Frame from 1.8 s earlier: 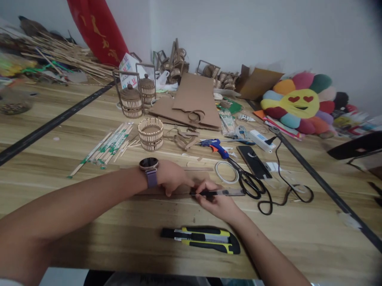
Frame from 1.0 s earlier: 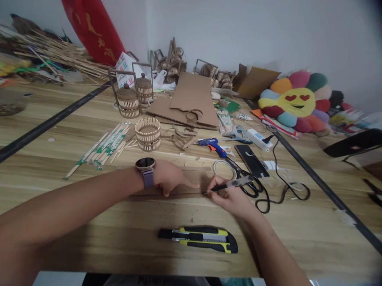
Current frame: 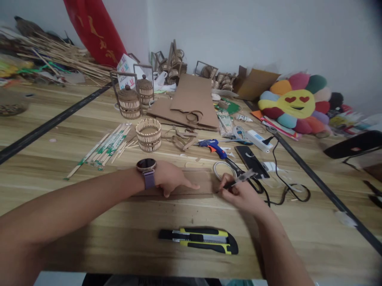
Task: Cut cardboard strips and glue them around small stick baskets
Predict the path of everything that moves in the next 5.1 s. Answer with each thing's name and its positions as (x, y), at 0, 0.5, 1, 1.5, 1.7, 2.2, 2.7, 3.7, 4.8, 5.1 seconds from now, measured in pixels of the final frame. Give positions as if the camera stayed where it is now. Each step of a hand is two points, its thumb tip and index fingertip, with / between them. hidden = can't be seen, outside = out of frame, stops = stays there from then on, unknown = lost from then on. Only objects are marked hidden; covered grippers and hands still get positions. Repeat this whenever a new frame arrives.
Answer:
black and clear pen: (235, 181) (231, 192) (221, 186) (182, 197) (180, 199) (210, 197) (203, 200) (197, 196) stops
narrow cardboard strip: (183, 190) (186, 189) (179, 189) (159, 191) (157, 191) (177, 189) (178, 188) (176, 187) (172, 187) (172, 187)
left hand: (164, 194)/(199, 188) (162, 192)/(183, 190) (152, 192)/(173, 188) (151, 191)/(158, 198) (151, 191)/(157, 199) (152, 192)/(173, 189) (153, 188)/(173, 190) (166, 189)/(181, 189) (137, 191)/(157, 190) (137, 191)/(157, 191)
right hand: (217, 190)/(220, 191) (211, 189)/(207, 189) (195, 188)/(192, 189) (164, 201)/(159, 201) (163, 202)/(158, 202) (189, 197)/(188, 199) (192, 197)/(191, 190) (192, 189)/(190, 189) stops

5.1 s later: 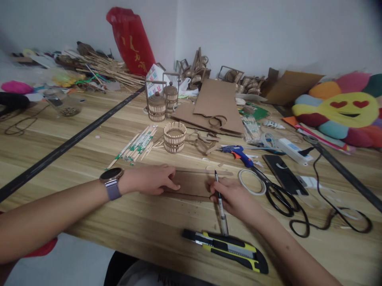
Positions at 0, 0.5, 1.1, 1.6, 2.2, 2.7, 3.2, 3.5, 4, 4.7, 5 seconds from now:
black and clear pen: (221, 203) (225, 202) (176, 196) (169, 195) (185, 195) (216, 196) (172, 194) (168, 194) (209, 203) (209, 194) (198, 190)
narrow cardboard strip: (194, 190) (195, 190) (198, 191) (198, 191) (198, 189) (191, 189) (198, 190) (198, 191) (187, 189) (189, 187) (180, 184)
left hand: (161, 189)/(179, 191) (156, 184)/(179, 190) (156, 185)/(159, 193) (159, 186)/(165, 196) (156, 184)/(167, 195) (156, 184)/(179, 190) (157, 186)/(163, 194) (158, 187)/(166, 195) (156, 184)/(178, 191) (154, 186)/(170, 181) (142, 182)/(159, 183)
right hand: (216, 195)/(212, 196) (213, 190)/(207, 185) (162, 197)/(156, 193) (157, 196)/(151, 194) (172, 199)/(166, 196) (197, 198)/(193, 199) (159, 196)/(153, 194) (155, 196)/(149, 194) (191, 200)/(187, 200) (206, 194)/(200, 191) (199, 190)/(192, 189)

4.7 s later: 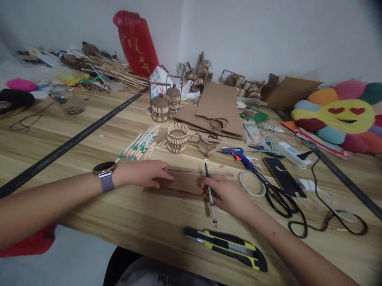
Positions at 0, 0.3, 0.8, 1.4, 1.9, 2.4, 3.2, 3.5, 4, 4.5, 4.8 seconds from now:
black and clear pen: (210, 194) (200, 190) (194, 190) (194, 190) (194, 190) (194, 190) (174, 188) (171, 190) (166, 191) (163, 192) (181, 187)
narrow cardboard strip: (191, 187) (182, 184) (178, 184) (179, 184) (178, 184) (179, 184) (199, 189) (197, 189) (196, 188) (196, 187) (203, 189)
left hand: (157, 184)/(172, 180) (146, 181)/(161, 182) (143, 184)/(155, 183) (143, 184)/(155, 185) (145, 183)/(157, 186) (148, 182)/(156, 188) (151, 183)/(152, 188) (150, 183)/(151, 189) (149, 183)/(148, 189) (148, 182)/(146, 189) (150, 184)/(153, 187)
right hand: (207, 194)/(202, 191) (200, 190)/(194, 188) (198, 190)/(189, 190) (195, 190)/(189, 190) (194, 190)/(189, 189) (194, 190)/(189, 190) (158, 192)/(153, 192) (156, 193)/(149, 192) (154, 194)/(147, 193) (152, 194)/(146, 195) (167, 190)/(162, 192)

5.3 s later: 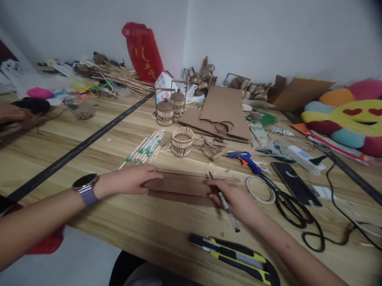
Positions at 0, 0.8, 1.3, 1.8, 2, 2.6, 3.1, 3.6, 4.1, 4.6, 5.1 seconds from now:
black and clear pen: (224, 202) (211, 163) stops
yellow and black utility knife: (233, 255) (233, 255) (227, 257) (231, 201) (234, 204) (234, 212) (233, 218) (232, 204) (210, 203) (208, 203) (203, 202)
narrow cardboard strip: (194, 188) (195, 167) (203, 168) stops
wide cardboard strip: (194, 199) (199, 192) (203, 193) (201, 191) (201, 191) (200, 192) (199, 192) (199, 191) (196, 190) stops
left hand: (145, 186)/(163, 180) (193, 204)/(193, 185) (193, 204)/(197, 184) (191, 203)/(195, 186) (189, 205)/(194, 186) (184, 205)/(192, 185) (181, 202)/(190, 184) (190, 180)/(192, 168) (191, 185)/(194, 169) unknown
right hand: (213, 192)/(206, 185) (223, 168)/(222, 164) (238, 277)/(224, 249) (226, 197)/(227, 195) (233, 185)/(225, 200) (230, 195)/(226, 208) (226, 200)/(225, 209) (224, 203)/(220, 201) (207, 204)/(209, 199) (206, 205)/(208, 201) (209, 204)/(208, 203)

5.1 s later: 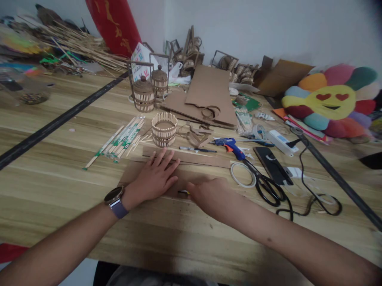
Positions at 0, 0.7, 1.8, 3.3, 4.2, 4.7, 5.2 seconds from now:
left hand: (176, 177)/(179, 161) (175, 177)/(179, 162) (175, 178)/(182, 166) (186, 178)/(190, 163) stops
right hand: (194, 194)/(193, 193) (198, 194)/(193, 196) (202, 196)/(196, 197) (203, 200)/(196, 197) (200, 196)/(195, 198) (200, 197)/(196, 197) (203, 197)/(197, 198)

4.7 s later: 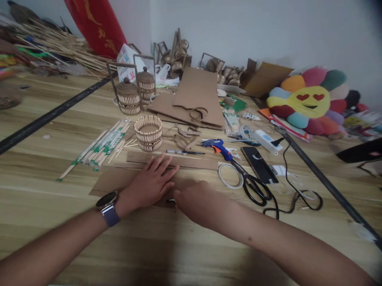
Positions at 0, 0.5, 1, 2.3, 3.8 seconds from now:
yellow and black utility knife: (174, 201) (175, 202) (179, 204) (191, 206) (203, 208)
right hand: (187, 202)/(183, 202) (190, 202)/(185, 203) (195, 202)/(189, 205) (209, 203)/(198, 204) (220, 206)/(208, 205)

